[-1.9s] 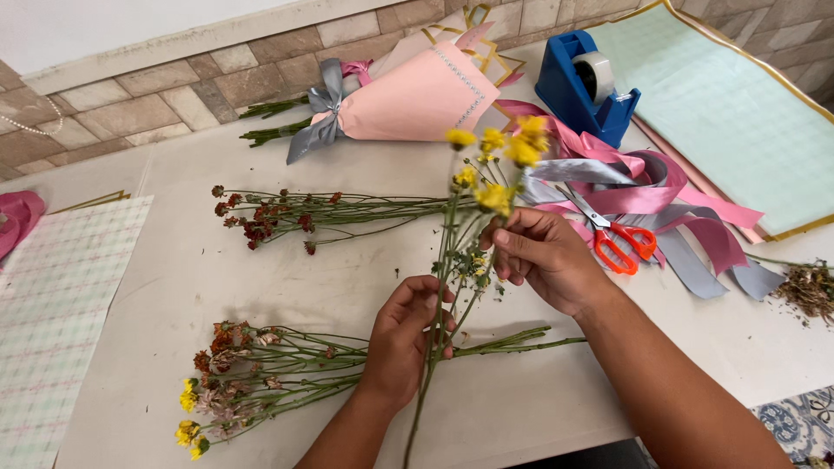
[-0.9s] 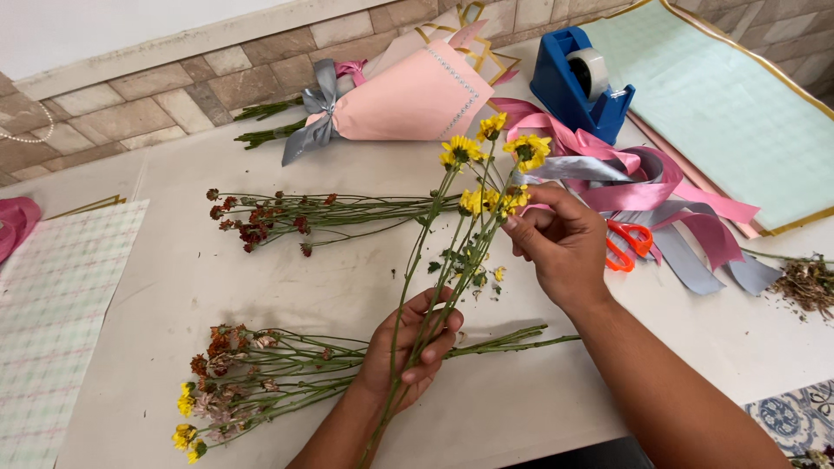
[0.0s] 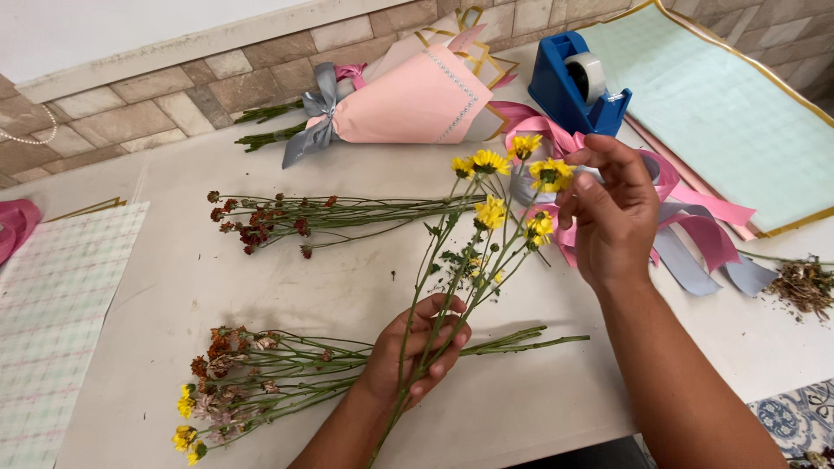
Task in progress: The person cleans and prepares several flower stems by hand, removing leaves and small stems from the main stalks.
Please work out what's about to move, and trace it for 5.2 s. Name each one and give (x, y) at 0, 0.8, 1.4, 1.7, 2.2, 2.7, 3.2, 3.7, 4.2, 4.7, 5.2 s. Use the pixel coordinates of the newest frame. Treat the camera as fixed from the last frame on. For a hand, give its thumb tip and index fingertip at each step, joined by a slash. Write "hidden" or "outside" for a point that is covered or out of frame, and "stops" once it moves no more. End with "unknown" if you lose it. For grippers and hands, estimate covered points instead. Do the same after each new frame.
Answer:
branching stem with many yellow flowers: (456, 287) (466, 285) (466, 286) (465, 286) (424, 274) (437, 277) (457, 279) (458, 281) (413, 261) (415, 261) (437, 242)
left hand: (450, 338)/(460, 312) (453, 335)/(463, 326) (451, 330)/(457, 321) (450, 328)/(454, 321) (421, 309)/(428, 301) (432, 308)/(436, 306) (446, 315)/(451, 314) (446, 317)/(453, 315) (409, 290)/(417, 286) (413, 290)/(420, 283) (391, 290)/(386, 261)
right hand: (578, 177)/(590, 142) (556, 182)/(566, 173) (576, 170)/(572, 175) (608, 150)/(591, 165) (478, 240)/(481, 256) (553, 182)/(558, 172) (555, 179)/(563, 160) (591, 163)/(587, 174) (484, 255)/(484, 252) (452, 293)/(438, 281) (453, 300)/(430, 264)

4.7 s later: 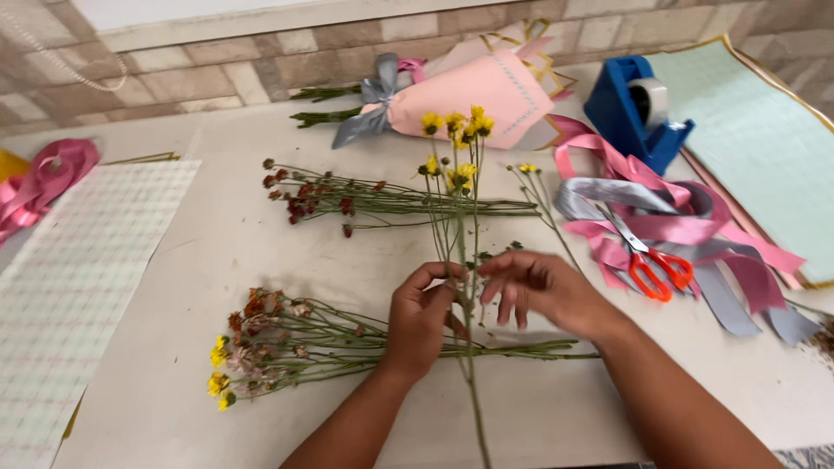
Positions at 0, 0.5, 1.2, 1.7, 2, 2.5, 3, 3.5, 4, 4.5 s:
branching stem with many yellow flowers: (461, 254) (487, 239) (450, 260) (476, 280) (486, 282) (489, 286) (476, 274) (480, 280) (481, 288) (479, 288)
left hand: (456, 282)/(463, 276) (441, 276)/(439, 248) (457, 278)/(465, 258) (493, 317)/(500, 317) (494, 321)/(501, 322) (491, 312)/(504, 315) (479, 301)/(491, 304) (484, 309)/(502, 315) (479, 307)/(497, 311) (478, 306)/(496, 311)
right hand: (497, 290)/(481, 277) (494, 297)/(475, 259) (490, 336)/(462, 306) (524, 249)/(524, 216) (522, 253)/(519, 237) (536, 251)/(533, 259) (529, 238)/(524, 235) (528, 251)/(526, 231) (536, 250)/(537, 237) (531, 246)/(536, 250)

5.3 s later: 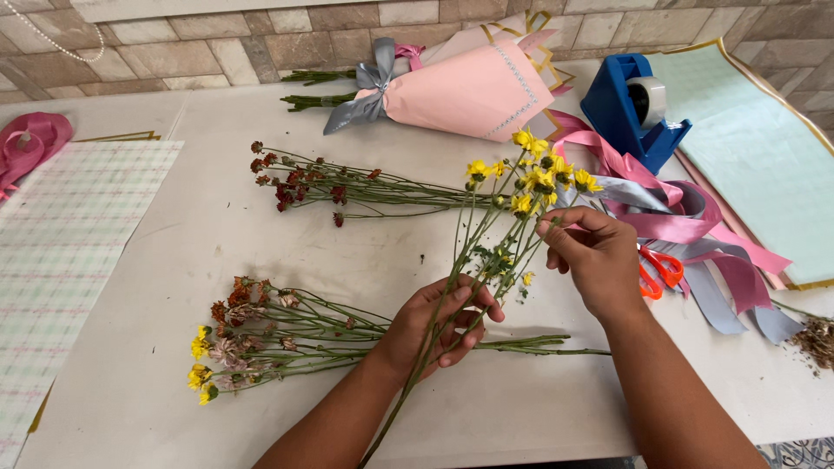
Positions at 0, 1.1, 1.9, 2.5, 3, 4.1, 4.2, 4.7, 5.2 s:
branching stem with many yellow flowers: (469, 271) (431, 246) (370, 133) (378, 159) (374, 163) (364, 167) (362, 167) (377, 162) (377, 162)
left hand: (469, 289)/(489, 301) (439, 264)/(447, 266) (435, 283)/(447, 253) (439, 285)/(450, 257) (439, 284)/(452, 260) (439, 277)/(449, 260) (439, 278)/(449, 260) (432, 266)/(437, 247) (502, 344)/(527, 341)
right hand: (538, 225)/(542, 226) (480, 308)/(459, 273) (448, 174)/(448, 162) (434, 176)/(425, 170) (425, 198)/(420, 171) (433, 184)/(405, 165) (430, 187)/(404, 163) (452, 353)/(444, 338) (494, 338)/(473, 328)

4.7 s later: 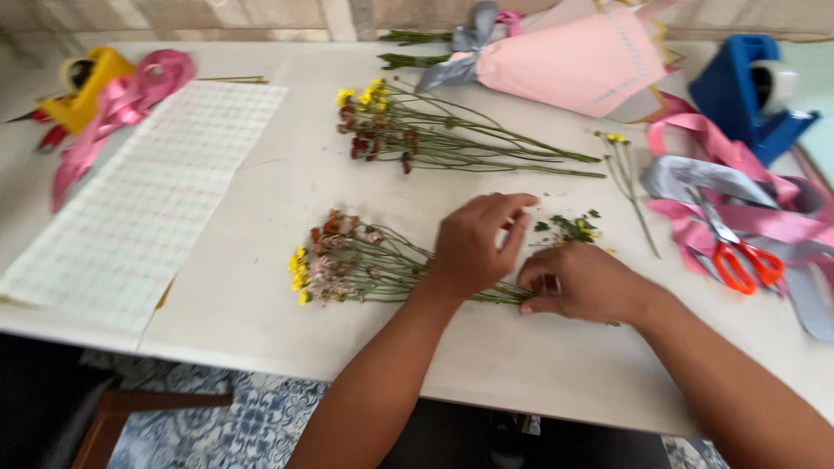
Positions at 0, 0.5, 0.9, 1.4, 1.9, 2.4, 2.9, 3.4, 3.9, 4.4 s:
stem with wilted brownish-pink flowers: hidden hidden hidden (519, 247) (558, 205) (586, 212) (612, 233) (614, 240) stops
left hand: (528, 217)/(536, 200) (588, 300)/(617, 299) (545, 248)/(564, 241) (568, 276)/(592, 269) (553, 227)/(547, 221) (591, 240)/(595, 241) (592, 300)/(598, 304) (587, 298)/(595, 306) stops
right hand: (525, 309)/(520, 294) (570, 302)/(547, 291) (559, 315)/(549, 309) (585, 262)/(561, 253) (576, 267)/(557, 265) (622, 210)/(612, 209) (662, 190)/(662, 177) (662, 198)/(668, 183) (674, 196)/(677, 184) (722, 170)/(730, 159)

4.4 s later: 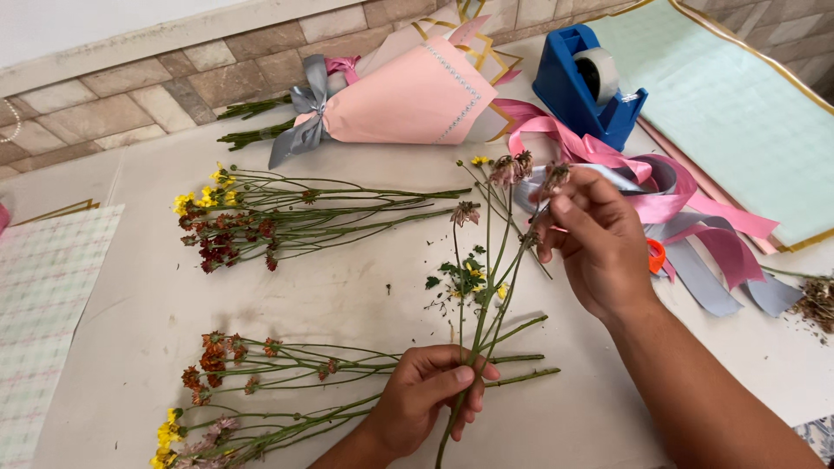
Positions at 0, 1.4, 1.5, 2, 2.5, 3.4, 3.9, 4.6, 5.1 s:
stem with wilted brownish-pink flowers: (486, 300) (491, 296) (485, 298) (474, 297) (469, 298) (478, 299) (472, 302) (487, 292) (480, 295)
left hand: (472, 371)/(495, 380) (467, 369)/(488, 376) (462, 366)/(486, 374) (452, 360)/(479, 372) (447, 360)/(466, 381) (470, 369)/(473, 373) (471, 355)/(478, 353) (477, 364)/(473, 361) (476, 360)/(461, 357)
right hand: (556, 202)/(560, 186) (603, 176)/(566, 158) (590, 181)/(563, 166) (549, 209)/(545, 201) (590, 185)/(553, 195) (552, 210)/(536, 191) (483, 282)/(488, 291) (506, 252)/(483, 254) (504, 247)/(494, 251)

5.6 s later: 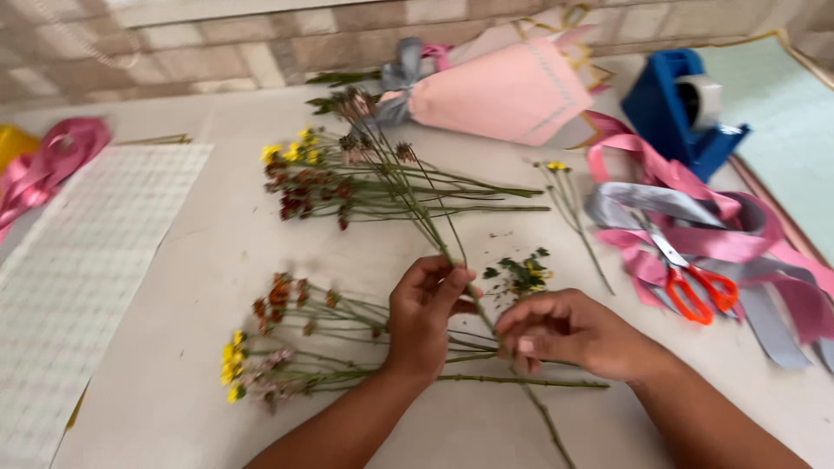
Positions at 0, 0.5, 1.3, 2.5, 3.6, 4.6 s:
stem with wilted brownish-pink flowers: (446, 254) (387, 218) (427, 167) (416, 187) stops
stem with fluffy pale pink flowers: (384, 369) (384, 369) (384, 369) (384, 369) (417, 308) (399, 304)
stem with a few yellow flowers: (417, 377) (417, 377) (417, 377) (417, 377) (387, 329) (360, 409)
stem with rust-orange flowers: (384, 326) (384, 326) (384, 326) (384, 326) (415, 305) (426, 329)
left hand: (463, 272)/(461, 268) (425, 252)/(427, 245) (484, 313)/(500, 298) (519, 363)/(531, 356) (536, 387)/(530, 385) (486, 352)/(502, 356)
right hand: (516, 346)/(496, 334) (531, 306)/(520, 296) (548, 243)/(546, 237) (483, 334)/(481, 340) (514, 315)/(502, 296) (526, 291)/(518, 288)

